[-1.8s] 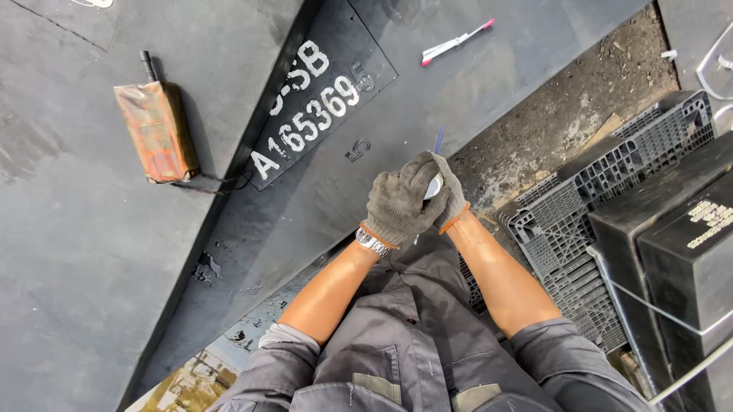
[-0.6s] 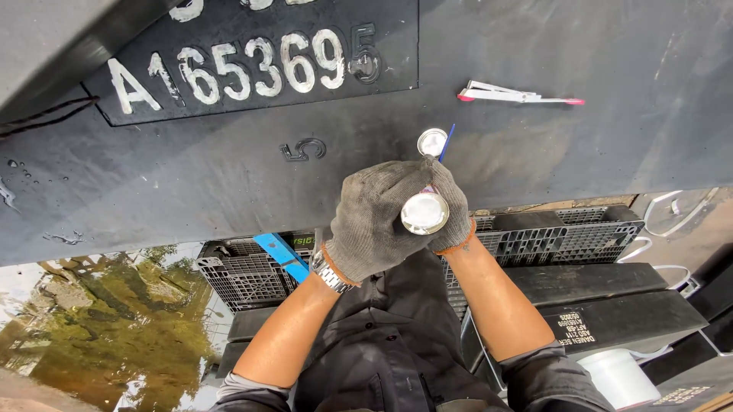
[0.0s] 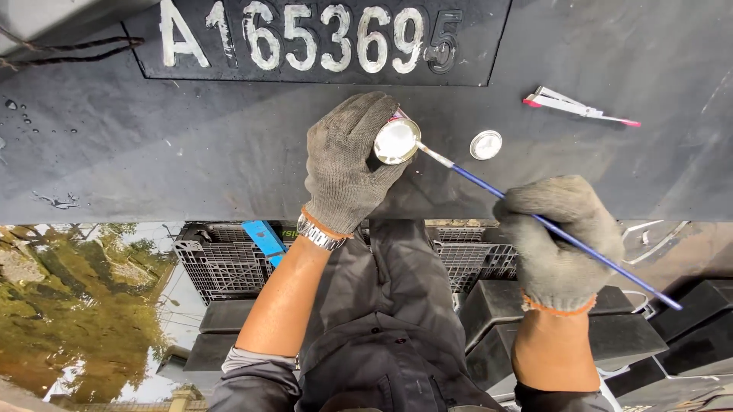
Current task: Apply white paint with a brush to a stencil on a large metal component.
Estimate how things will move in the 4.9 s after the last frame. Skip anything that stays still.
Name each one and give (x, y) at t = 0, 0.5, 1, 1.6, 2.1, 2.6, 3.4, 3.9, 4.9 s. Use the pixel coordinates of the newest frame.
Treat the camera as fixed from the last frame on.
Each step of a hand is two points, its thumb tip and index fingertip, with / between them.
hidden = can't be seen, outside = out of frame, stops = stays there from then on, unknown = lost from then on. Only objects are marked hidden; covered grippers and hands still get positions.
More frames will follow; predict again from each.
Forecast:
small can of white paint: (396, 141) (399, 145) (396, 142) (407, 141) (417, 135) (418, 120) (408, 109) (382, 139) (421, 177)
blue-handled paintbrush: (547, 224) (462, 216) (463, 218) (491, 205) (503, 194) (561, 131) (571, 64) (573, 38) (575, 43)
left hand: (412, 153)/(387, 106) (412, 160)/(394, 109) (411, 165)/(387, 108) (424, 165)/(404, 108) (428, 159)/(411, 103) (441, 141)/(414, 87) (434, 129)/(400, 74) (411, 161)/(376, 110) (434, 190)/(420, 151)
right hand: (515, 213)/(522, 204) (414, 198)/(423, 175) (417, 200)/(426, 174) (423, 169)/(433, 150) (428, 156)/(446, 135) (512, 115)/(506, 109) (542, 43)/(534, 39) (530, 19)/(527, 12) (531, 22)/(534, 15)

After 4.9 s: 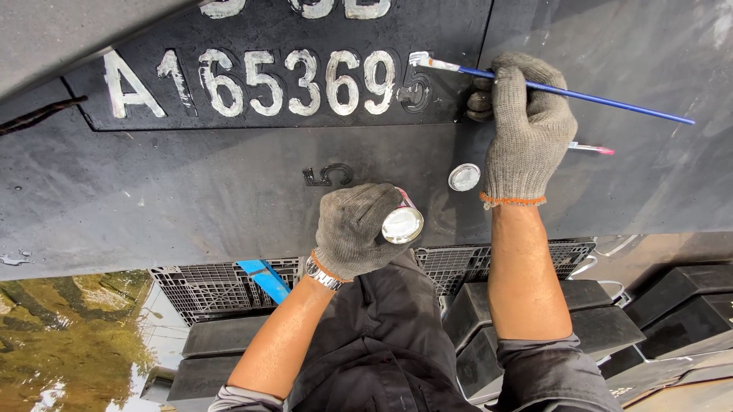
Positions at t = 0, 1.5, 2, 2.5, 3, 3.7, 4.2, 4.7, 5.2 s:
small can of white paint: (402, 221) (402, 212) (402, 211) (402, 210) (397, 211) (384, 184) (380, 180) (381, 176) (364, 173)
blue-handled paintbrush: (552, 90) (557, 94) (546, 92) (548, 97) (541, 147) (475, 249) (493, 233) (476, 238) (470, 193)
left hand: (416, 234)/(399, 195) (416, 224)/(399, 186) (418, 226)/(401, 186) (418, 223)/(401, 186) (416, 223)/(397, 186) (405, 201)/(375, 153) (402, 200)/(372, 148) (402, 198)/(376, 147) (392, 188)/(350, 141)
right hand: (506, 68)/(509, 60) (518, 71)/(518, 61) (496, 71)/(498, 62) (502, 76)/(504, 67) (506, 128)/(502, 118) (403, 215)/(409, 191) (415, 204)/(420, 183) (410, 206)/(405, 190) (441, 154)/(448, 136)

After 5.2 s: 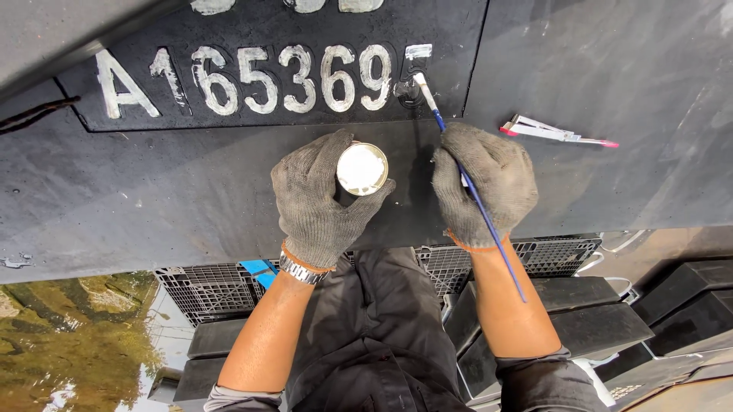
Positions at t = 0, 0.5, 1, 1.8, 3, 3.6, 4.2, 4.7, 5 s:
small can of white paint: (362, 169) (359, 170) (357, 168) (357, 169) (367, 172) (375, 180) (380, 166) (366, 172) (368, 172)
blue-handled paintbrush: (471, 188) (449, 173) (450, 158) (452, 173) (530, 251) (461, 244) (525, 144) (529, 117) (526, 117)
left hand: (391, 184)/(347, 136) (388, 188)/(347, 141) (386, 185)/(343, 137) (386, 185)/(345, 139) (391, 181)/(357, 142) (397, 201)/(365, 151) (409, 185)/(370, 138) (393, 189)/(355, 142) (394, 190)/(356, 144)
right hand: (441, 149)/(447, 130) (421, 135)/(424, 118) (423, 126)/(425, 104) (425, 145)/(423, 127) (454, 202)/(456, 196) (390, 210)/(398, 182) (517, 137)/(500, 128) (493, 95)/(490, 82) (486, 97)/(484, 83)

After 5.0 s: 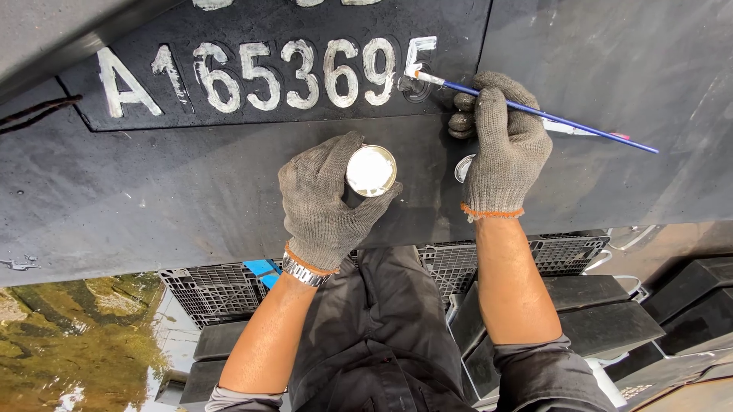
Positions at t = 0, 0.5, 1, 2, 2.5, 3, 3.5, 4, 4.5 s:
small can of white paint: (371, 171) (370, 171) (370, 171) (372, 175) (383, 180) stops
blue-handled paintbrush: (531, 111) (535, 110) (543, 114) (548, 140) (465, 245) (532, 193) (509, 151) stops
right hand: (490, 92)/(487, 78) (495, 89)/(493, 77) (508, 90)/(505, 78) (516, 115)/(510, 104) (404, 207)/(404, 190) (493, 183)/(481, 167) (481, 132)/(478, 117) stops

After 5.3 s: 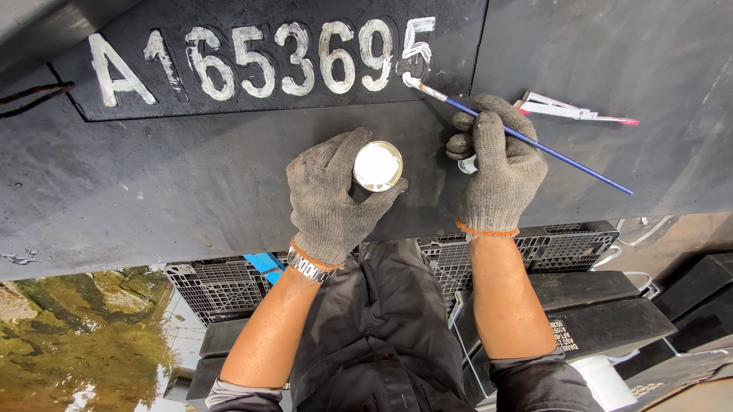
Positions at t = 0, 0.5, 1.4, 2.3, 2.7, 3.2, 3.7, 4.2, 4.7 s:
blue-handled paintbrush: (518, 136) (543, 159) (504, 205) (544, 137) (538, 148) (472, 157) (475, 163) (472, 173) (468, 168)
right hand: (487, 115)/(485, 102) (514, 136)/(506, 123) (423, 187)/(430, 169) (501, 115)/(498, 100) (493, 117)/(498, 99) (446, 136)/(452, 116) (449, 140)/(454, 122) (448, 149)/(452, 130) (444, 144)/(448, 126)

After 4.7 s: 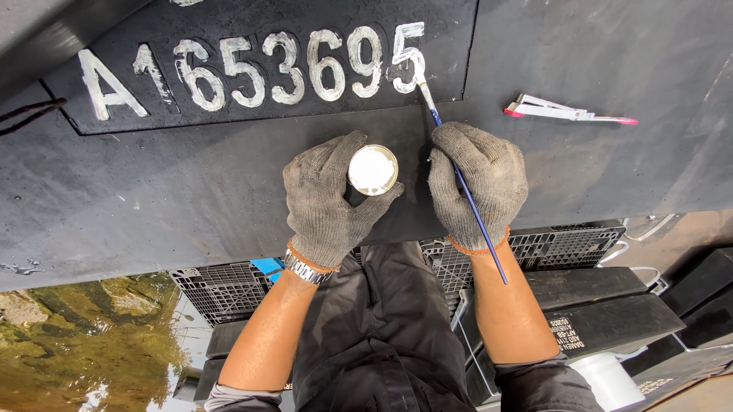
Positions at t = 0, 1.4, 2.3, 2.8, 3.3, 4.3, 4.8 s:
small can of white paint: (372, 169) (364, 173) (331, 302) (320, 361) outside outside outside
round paint can lid: (464, 167) (464, 167) (467, 195) (339, 392) outside outside outside
blue-handled paintbrush: (460, 175) (514, 205) (476, 208) (396, 372) outside outside outside
left hand: (400, 188)/(362, 141) (393, 189)/(355, 144) (359, 314)/(319, 277) (343, 380)/(319, 334) outside outside outside
right hand: (436, 151)/(440, 134) (477, 169)/(473, 159) (447, 200)/(483, 177) (354, 386)/(358, 348) outside/(427, 406) outside outside/(687, 397)

